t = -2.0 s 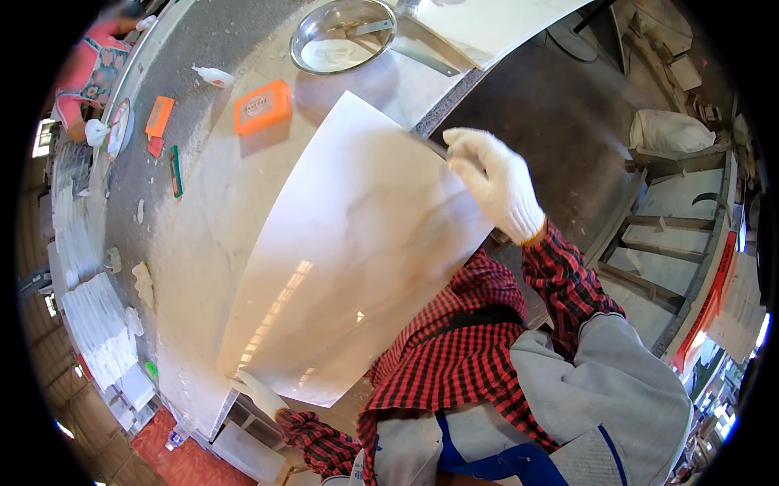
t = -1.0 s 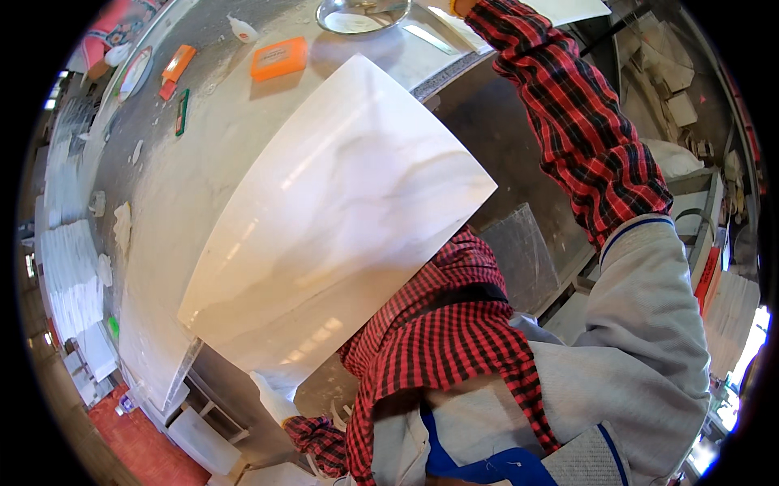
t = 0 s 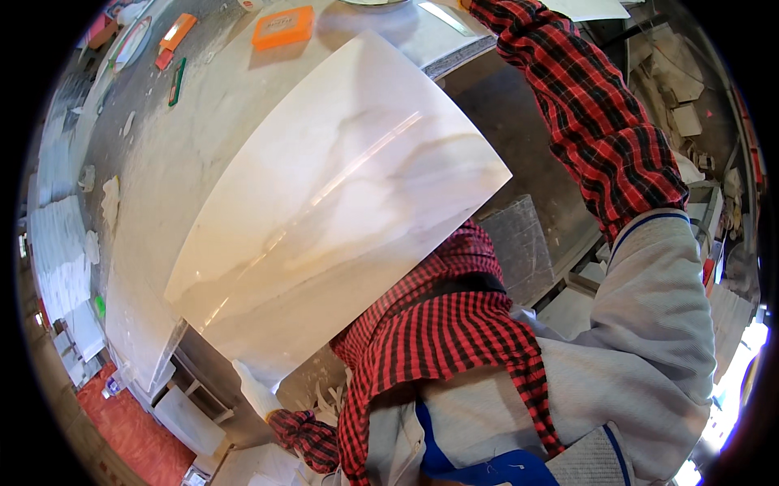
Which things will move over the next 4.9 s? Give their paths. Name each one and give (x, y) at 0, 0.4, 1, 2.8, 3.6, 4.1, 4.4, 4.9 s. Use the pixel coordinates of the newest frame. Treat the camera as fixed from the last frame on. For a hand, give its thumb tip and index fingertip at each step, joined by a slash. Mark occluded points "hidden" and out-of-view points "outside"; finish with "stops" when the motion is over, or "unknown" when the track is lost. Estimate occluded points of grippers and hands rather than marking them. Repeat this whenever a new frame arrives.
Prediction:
large polished white marble tile: (335, 204) (335, 206) (337, 205) (290, 175) (284, 185) (292, 176) (304, 172) (305, 165)
left hand: (233, 363)/(248, 360) (236, 365)/(247, 366) (237, 368)/(247, 367) (188, 318)/(178, 327) (204, 145)/(189, 135) (206, 140)/(193, 132) (201, 144)/(189, 137) (188, 151)/(176, 144)
right hand: outside (391, 191)/(362, 159) (484, 149)/(483, 154) (426, 119)/(442, 106) (373, 189)/(371, 131) (463, 72)/(480, 41) (392, 2)/outside outside

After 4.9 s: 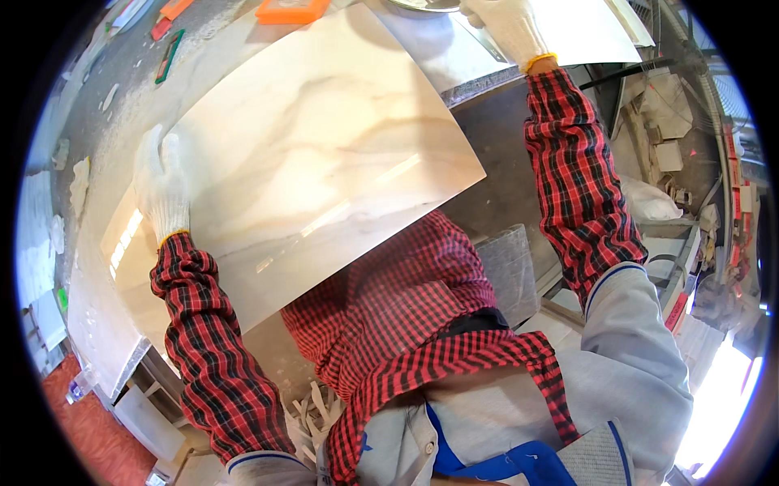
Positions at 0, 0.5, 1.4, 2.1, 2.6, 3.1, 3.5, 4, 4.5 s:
large polished white marble tile: (298, 170) (296, 173) (287, 164) (288, 161) (290, 162) (295, 168) (296, 173) (291, 168) (281, 166)
flat metal scraper blade: hidden hidden (452, 5) outside (453, 7) (438, 78) (441, 91) (451, 104) (441, 103)
left hand: (171, 137)/(159, 126) (184, 147)/(171, 134) (188, 150)/(178, 136) (186, 155)/(178, 141) (197, 170)/(186, 153) (277, 301)/(242, 253) (277, 291)/(252, 252) (286, 279)/(256, 252) (286, 275)/(258, 251)
right hand: outside (469, 9)/outside outside outside (483, 9)/(471, 14) (470, 71)/(459, 73) (473, 85)/(463, 86) (483, 101)/(471, 100) (474, 100)/(463, 98)

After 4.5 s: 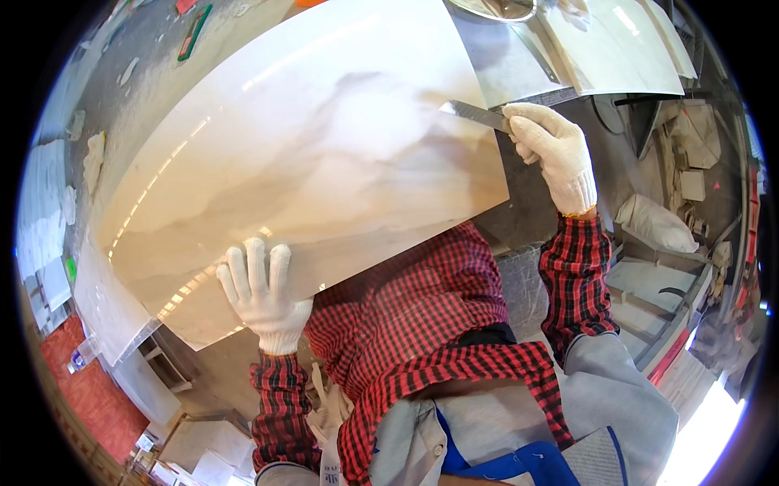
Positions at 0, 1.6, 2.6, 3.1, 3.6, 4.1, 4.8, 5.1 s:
large polished white marble tile: (307, 160) (325, 180) (332, 180) (334, 177) (333, 177) (328, 171) (318, 172) (318, 178)
flat metal scraper blade: (482, 117) (446, 123) (459, 122) (466, 125) (475, 121) (473, 118) (476, 112) (457, 116)
left hand: (303, 272)/(278, 248) (294, 283)/(273, 254) stops
right hand: (518, 120)/(506, 114) (478, 113)/(468, 107) (491, 113)/(480, 102) (500, 120)/(491, 107) (511, 129)/(504, 111) (508, 130)/(501, 116) (510, 124)/(490, 103) (494, 129)/(473, 105)

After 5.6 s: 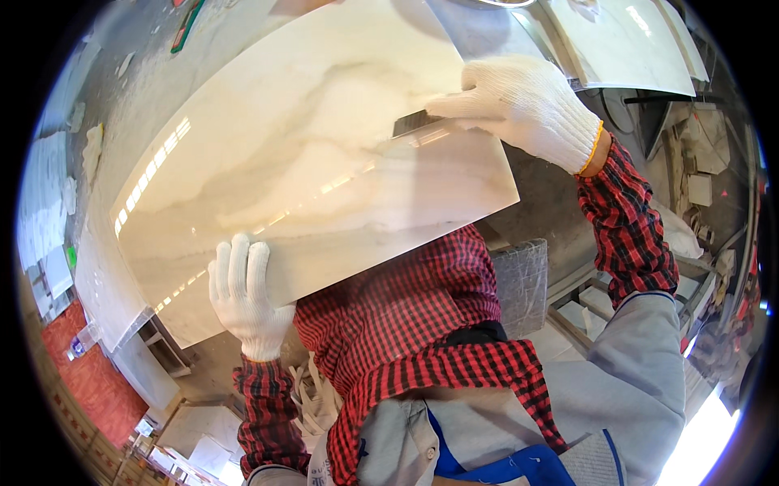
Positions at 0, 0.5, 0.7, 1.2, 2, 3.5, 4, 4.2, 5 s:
flat metal scraper blade: (426, 119) (459, 114) (492, 50) outside (474, 24) outside (406, 101) (395, 131) (448, 123)
left hand: (281, 272)/(260, 243) (281, 271)/(259, 243) (283, 271)/(262, 244) (291, 274)/(273, 262) (269, 275)/(250, 248) (268, 276)/(244, 246) (270, 277)/(247, 250) (278, 275)/(250, 259) (275, 277)/(250, 250)
right hand: (468, 118)/(439, 108) (504, 121)/(479, 97) (529, 79)/(513, 49) (519, 8)/(520, 7) (511, 46)/(501, 25) outside (453, 98)/(433, 76) (441, 132)/(417, 113) (489, 125)/(472, 106)

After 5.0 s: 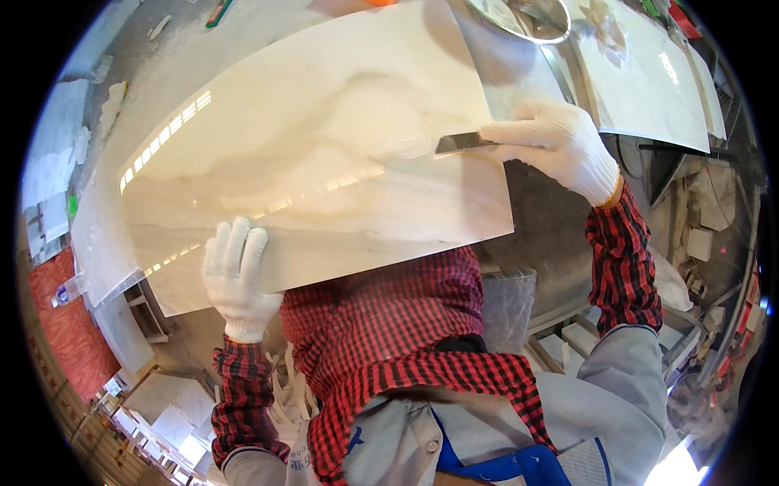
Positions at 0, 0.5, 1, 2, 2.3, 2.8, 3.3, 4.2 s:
large polished white marble tile: (323, 160) (308, 152) (309, 149) (325, 140) (322, 140) (313, 152) (308, 153) (305, 162)
flat metal scraper blade: (469, 141) (517, 96) (545, 41) (536, 23) (538, 22) (459, 104) (405, 131) (397, 146)
left hand: (276, 260)/(258, 228) (285, 255)/(266, 230) (288, 254)/(273, 230) (299, 252)/(271, 231) (291, 251)/(269, 231) (282, 255)/(271, 230) stops
right hand: (507, 149)/(494, 129) (545, 116)/(537, 95) (569, 60)/(567, 45) (549, 43)/(548, 35) (552, 45)/(555, 35) (488, 129)/(485, 104) (436, 155)/(427, 124) (436, 161)/(429, 142)

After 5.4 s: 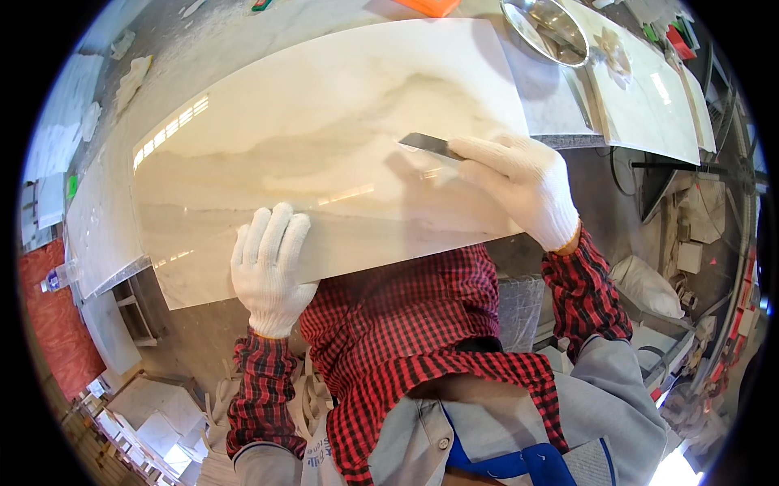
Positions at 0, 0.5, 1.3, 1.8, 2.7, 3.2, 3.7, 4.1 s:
large polished white marble tile: (338, 160) (338, 160) (337, 158) (332, 132) stops
flat metal scraper blade: (433, 146) (447, 157) (475, 74) (462, 53) (459, 59) stops
orange plastic box with label: (427, 5) (427, 5) (427, 5) (427, 5) outside outside outside outside
left hand: (300, 255)/(302, 216) (302, 251)/(302, 218) (307, 252)/(301, 226) (297, 222)/(290, 195) (381, 15)/outside (381, 1)/outside (281, 6)/outside outside
right hand: (468, 170)/(460, 144) (482, 179)/(471, 157) (497, 97)/(496, 83) (480, 70)/(478, 62) (478, 77)/(478, 67) (475, 76)/(475, 66) (469, 74)/(466, 68) (472, 75)/(468, 70)

